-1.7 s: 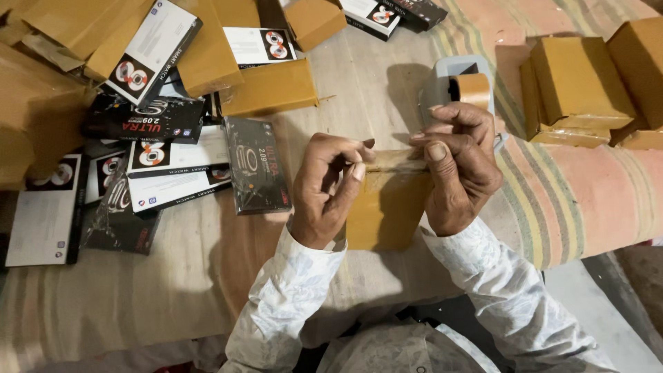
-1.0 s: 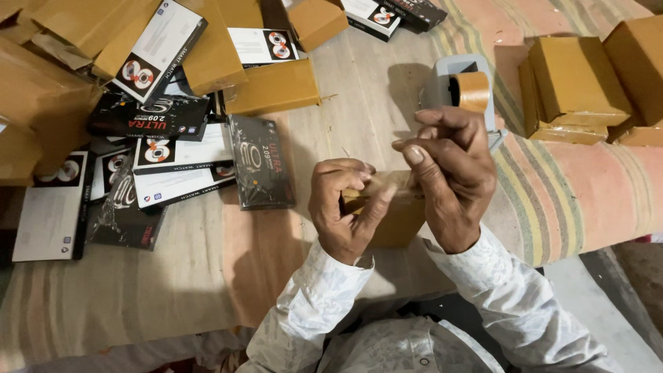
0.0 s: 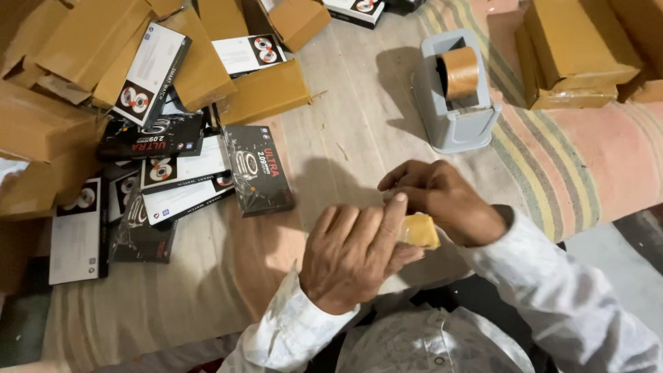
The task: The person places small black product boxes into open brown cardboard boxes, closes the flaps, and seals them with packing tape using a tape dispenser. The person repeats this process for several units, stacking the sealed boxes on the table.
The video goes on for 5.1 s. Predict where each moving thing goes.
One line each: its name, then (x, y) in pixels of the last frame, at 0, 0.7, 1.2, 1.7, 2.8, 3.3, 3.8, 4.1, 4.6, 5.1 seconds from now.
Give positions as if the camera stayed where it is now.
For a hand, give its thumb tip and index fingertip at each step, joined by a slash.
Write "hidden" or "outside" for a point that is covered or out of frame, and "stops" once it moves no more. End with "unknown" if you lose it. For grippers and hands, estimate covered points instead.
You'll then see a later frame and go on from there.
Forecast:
brown cardboard box: (399, 232) (373, 213) (358, 194) (393, 175) (354, 174) (363, 175) (364, 171) (359, 168) stops
left hand: (424, 242)/(395, 189) (408, 213)/(370, 186) (309, 164)/(300, 144) (334, 149)/(334, 154) (316, 149)/(308, 163) (373, 197)/(351, 164) (366, 204)/(343, 166) (355, 198)/(335, 163) (331, 209)/(335, 170) (348, 157)/(338, 149)
right hand: (397, 192)/(384, 186) (414, 202)/(407, 188) (385, 143)/(391, 159) (345, 160)/(359, 154) (360, 146)/(381, 133) (361, 207)/(375, 152) (376, 207)/(386, 159) (387, 177)/(389, 149) (390, 186)/(391, 147) (355, 157)/(374, 144)

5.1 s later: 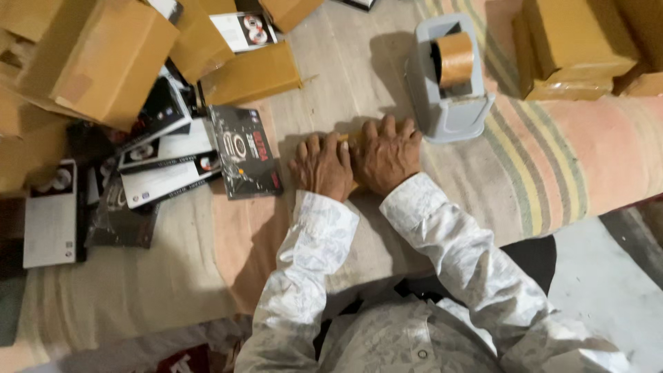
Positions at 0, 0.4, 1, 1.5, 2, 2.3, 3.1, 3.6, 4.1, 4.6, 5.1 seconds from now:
brown cardboard box: (354, 157) (352, 161) (354, 162) (352, 160) (352, 158) (355, 158) (356, 163) (357, 158) (350, 158) (357, 154) (386, 191)
left hand: (345, 144)/(335, 136) (341, 138)/(327, 143) (331, 142)/(325, 142) (340, 143)/(325, 142) (334, 139)/(327, 135) (340, 144)/(336, 140) (341, 135)/(330, 142) (353, 172)/(340, 144) (330, 174)/(316, 150) (323, 148)/(312, 143) (291, 162)/(317, 141)
right hand: (353, 144)/(373, 131) (358, 144)/(373, 133) (370, 141)/(378, 134) (357, 136)/(375, 131) (368, 138)/(374, 128) (344, 144)/(354, 137) (353, 139)/(377, 130) (357, 186)/(370, 132) (377, 167)/(384, 130) (399, 146)/(414, 112) (434, 198)/(422, 190)

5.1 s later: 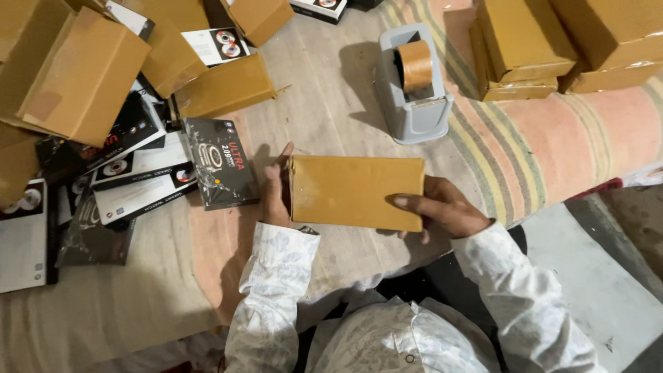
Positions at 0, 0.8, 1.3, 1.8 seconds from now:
brown cardboard box: (357, 193) (523, 43) stops
black ULTRA smartwatch box: (222, 163) (219, 154) (268, 155) (305, 142)
left hand: (265, 172)/(290, 150) (254, 185)/(233, 176) (257, 189)/(247, 176) (306, 174)/(287, 157)
right hand: (405, 197)/(394, 190) (486, 144)/(474, 159) (408, 170)/(403, 185) (328, 186)/(341, 144)

